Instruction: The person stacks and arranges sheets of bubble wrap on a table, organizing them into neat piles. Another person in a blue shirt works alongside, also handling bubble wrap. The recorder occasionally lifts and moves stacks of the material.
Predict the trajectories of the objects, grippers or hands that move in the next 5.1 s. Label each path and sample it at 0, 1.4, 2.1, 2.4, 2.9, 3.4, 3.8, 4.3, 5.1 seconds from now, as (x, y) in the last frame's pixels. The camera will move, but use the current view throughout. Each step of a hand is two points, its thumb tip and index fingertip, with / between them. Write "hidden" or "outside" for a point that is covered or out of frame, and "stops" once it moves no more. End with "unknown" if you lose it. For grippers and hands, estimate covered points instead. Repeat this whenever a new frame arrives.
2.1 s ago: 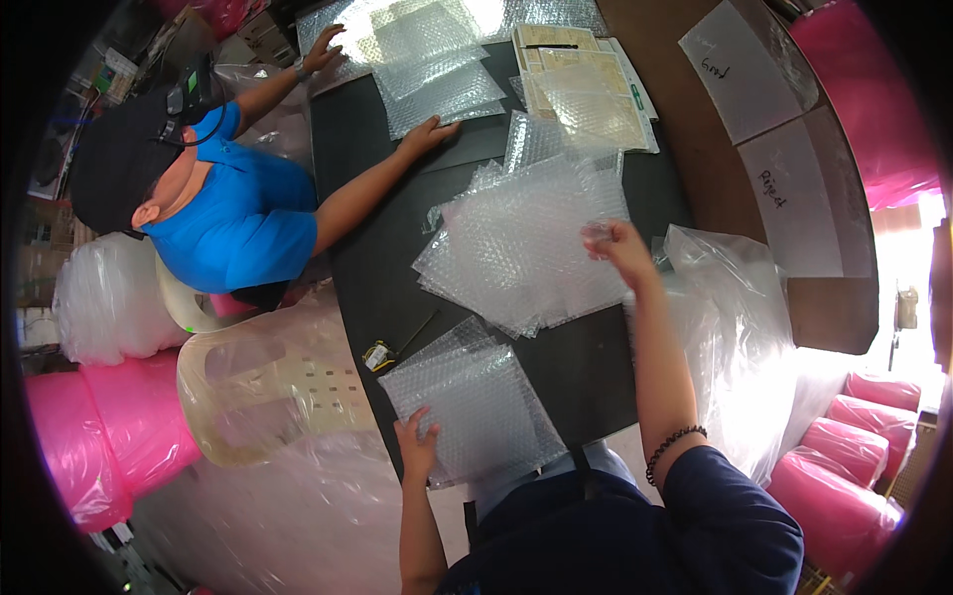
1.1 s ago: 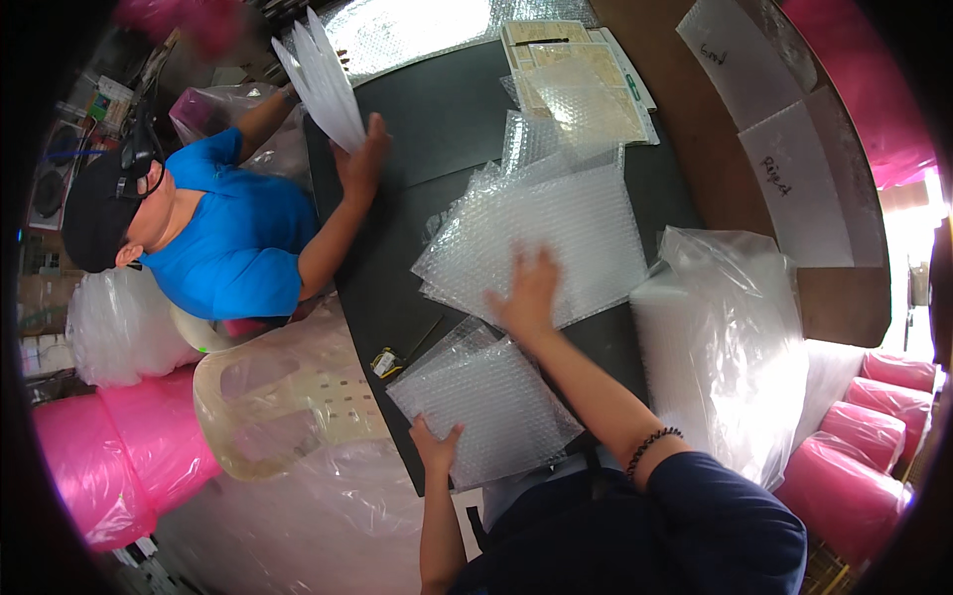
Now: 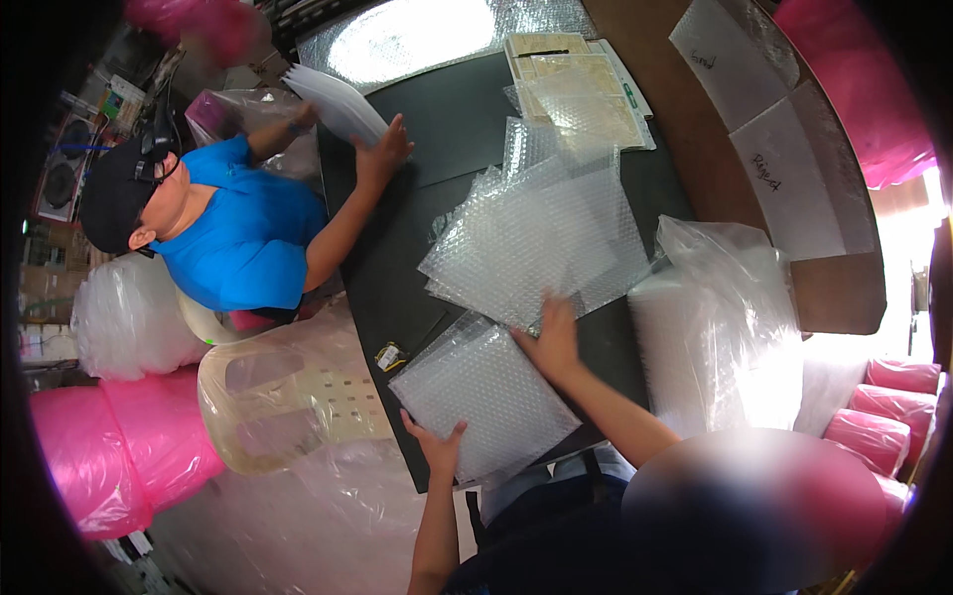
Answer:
bubble wrap sheet: (529, 245) (481, 357) (482, 407) hidden hidden hidden hidden hidden hidden
bubble wrap sheet: hidden (482, 219) (468, 251) (478, 397) (484, 402) hidden hidden hidden hidden
bubble wrap sheet: hidden hidden hidden (496, 245) (493, 248) (482, 385) (483, 394) hidden hidden
bubble wrap sheet: hidden hidden hidden hidden hidden (497, 252) (492, 249) (506, 347) (483, 401)
left hand: (460, 421)/(419, 408) (419, 414)/(433, 405) (462, 422)/(438, 404) (454, 420)/(434, 405) (458, 419)/(436, 404) (455, 413)/(432, 396) (458, 420)/(430, 402) (423, 413)/(427, 398) (460, 432)/(433, 412)
right hand: (514, 345)/(537, 294) (505, 421)/(470, 401) (462, 321)/(459, 294) (495, 435)/(496, 428) (486, 302)/(482, 276) (508, 466)/(512, 476) (533, 285)/(550, 276) (577, 381)/(567, 355) (607, 130)/(621, 123)

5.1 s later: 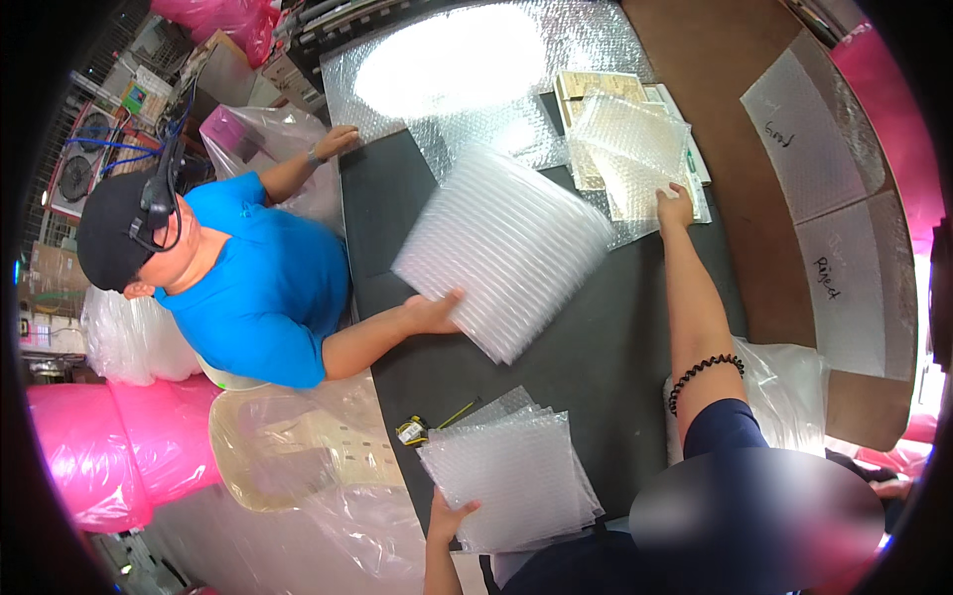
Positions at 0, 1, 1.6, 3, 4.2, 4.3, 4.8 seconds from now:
stack of bubble wrap sheets: (506, 476) (504, 473) (522, 472) (543, 471) (550, 477) (551, 477) (551, 492)
bubble wrap sheet: (631, 152) outside (533, 501) hidden hidden hidden hidden
left hand: (481, 503)/(454, 480) (477, 484)/(453, 459) (475, 491)/(435, 457) (486, 501)/(476, 476) (513, 521)/(496, 494) (514, 524)/(495, 489) (495, 498)/(487, 474)
right hand: (655, 191)/(669, 182) (478, 532)/(520, 546) (563, 439)/(603, 388) (542, 566)/(544, 550) (525, 562)/(511, 539) (527, 562)/(510, 537) (590, 520)/(612, 472)

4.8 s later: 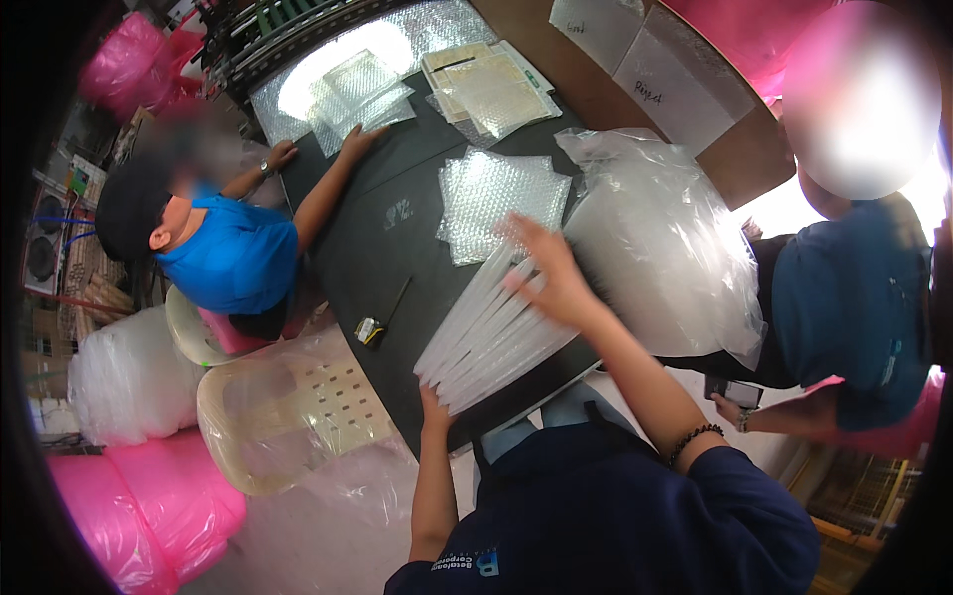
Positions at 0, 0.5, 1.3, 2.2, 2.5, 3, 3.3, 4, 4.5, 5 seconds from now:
stack of bubble wrap sheets: (494, 330) (476, 349) (473, 340) (551, 287) (661, 324) (693, 317) (755, 277) (712, 258) (718, 255) (726, 248)
clear plastic bag of bubble wrap: (663, 245) (663, 245) (663, 245) (663, 245) (663, 245) (651, 164) (621, 189) (657, 201) (663, 232) (656, 218)
left hand: (464, 391)/(448, 367) (448, 384)/(440, 365) (404, 365)/(416, 350) (451, 357)/(445, 306) (567, 260)/(560, 238) (638, 183)/(650, 128) (585, 263)/(632, 208) (583, 214)/(608, 144) (621, 154)/(612, 95) (645, 95)/(640, 91)
right hand: (508, 286)/(500, 230) (502, 263)/(486, 272) (540, 273)/(506, 290) (642, 390)/(657, 289) (683, 388)/(698, 340) (717, 395)/(737, 352) (770, 374)/(794, 341) (772, 316)/(792, 275) (773, 293)/(766, 243) (743, 288)/(721, 246)

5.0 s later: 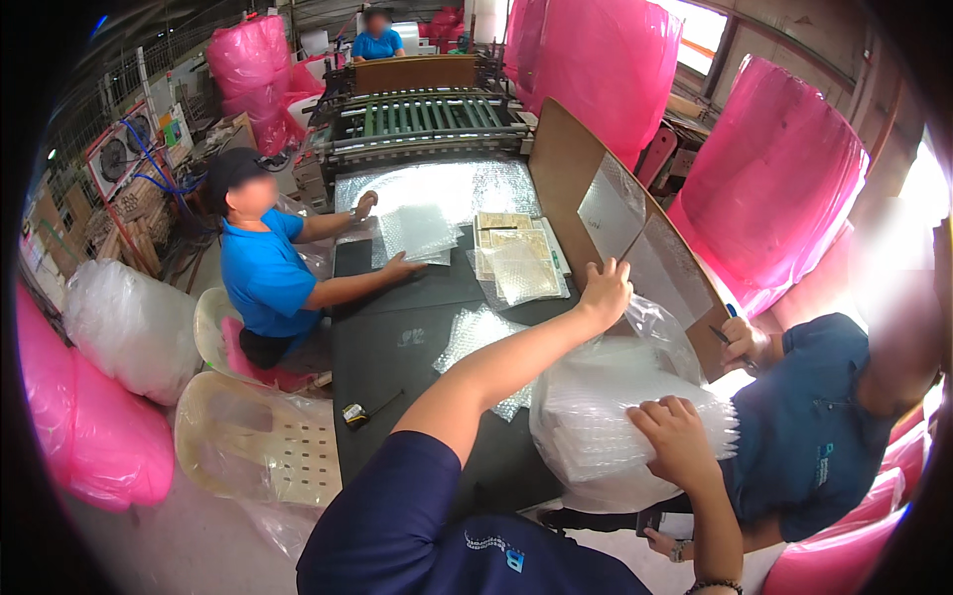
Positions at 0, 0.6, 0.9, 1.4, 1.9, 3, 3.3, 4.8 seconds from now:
stack of bubble wrap sheets: (640, 416) (618, 403) (631, 382) (610, 375) hidden hidden hidden hidden
left hand: (619, 289)/(616, 285) (622, 300)/(678, 300) (608, 316)/(649, 275) (529, 357)/(524, 343) (573, 367)/(573, 369) (614, 381)/(599, 345) (617, 403)/(574, 332) (552, 356)/(553, 312)
right hand: (653, 451)/(633, 414) (610, 421)/(591, 409) (643, 403)/(621, 362) (658, 366)/(640, 322) (669, 355)/(642, 311) (673, 358)/(651, 302) (671, 363)/(649, 309) (587, 471)/(592, 467)

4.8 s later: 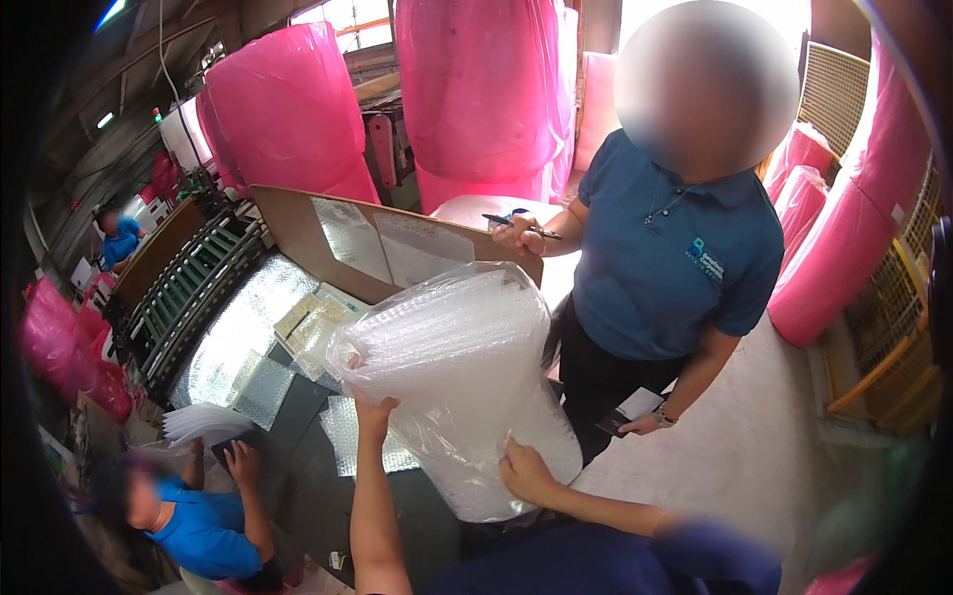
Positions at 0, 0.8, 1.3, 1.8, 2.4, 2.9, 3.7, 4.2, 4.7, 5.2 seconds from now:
clear plastic bag of bubble wrap: (462, 387) (475, 385) (498, 380) (493, 373) (480, 387) (477, 394) stops
small pile of bubble wrap sheets: hidden (369, 433) (368, 428) (373, 437) (416, 554) (396, 557) (375, 555) stops
bubble wrap sheet: hidden hidden hidden hidden hidden hidden (397, 557) outside outside hidden
bubble wrap sheet: hidden hidden hidden hidden hidden hidden hidden (403, 549) (365, 529) (401, 590)
left hand: (394, 402)/(365, 369) (371, 454)/(376, 474) (367, 452)/(356, 486) (377, 470)/(370, 479) (440, 585)/(433, 583) (415, 555)/(389, 531) outside outside outside outside
right hand: (502, 459)/(504, 452) (521, 464)/(529, 447) (535, 470)/(542, 465) (530, 473)/(540, 467) (517, 464)/(525, 452) outside/(400, 586) (386, 537)/(374, 537) outside (363, 503)/(355, 503) (398, 594)/outside

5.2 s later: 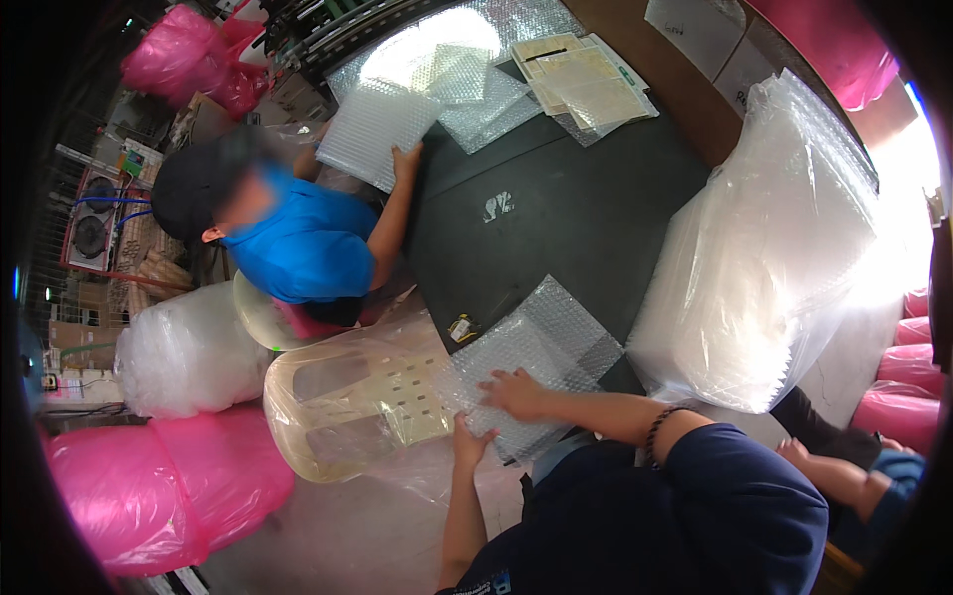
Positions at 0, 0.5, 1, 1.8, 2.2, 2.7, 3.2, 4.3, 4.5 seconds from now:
yellow tape measure: (462, 329) (462, 329) (460, 322) (458, 311) (443, 248) stops
bubble wrap sheet: (499, 399) (525, 391) (537, 410) (538, 384) (529, 382) (526, 372) (541, 357) (539, 394) (532, 384)
bubble wrap sheet: (503, 390) (524, 389) hidden hidden hidden hidden hidden hidden hidden
bubble wrap sheet: (563, 330) (571, 328) (515, 331) (537, 381) (529, 381) (525, 371) hidden hidden hidden
bubble wrap sheet: hidden hidden (570, 199) (570, 199) (570, 199) (560, 216) (527, 371) hidden hidden
bubble wrap sheet: hidden hidden hidden hidden hidden hidden (591, 189) (497, 233) (521, 345)
left hand: (491, 429)/(463, 409) (497, 432)/(470, 405) (485, 425)/(478, 406) (494, 412)/(490, 414) (535, 402)/(487, 408) (498, 404)/(477, 383) (471, 387)/(477, 382) (502, 352)/(490, 347) (460, 388)/(471, 386)
right hand: (502, 395)/(479, 387) (558, 338)/(535, 304) (576, 346)/(560, 338) (474, 315)/(450, 305) (475, 230)/(479, 203) (584, 222)/(588, 209) (493, 369)/(487, 362) (555, 264)/(555, 262) (550, 357)/(528, 344)

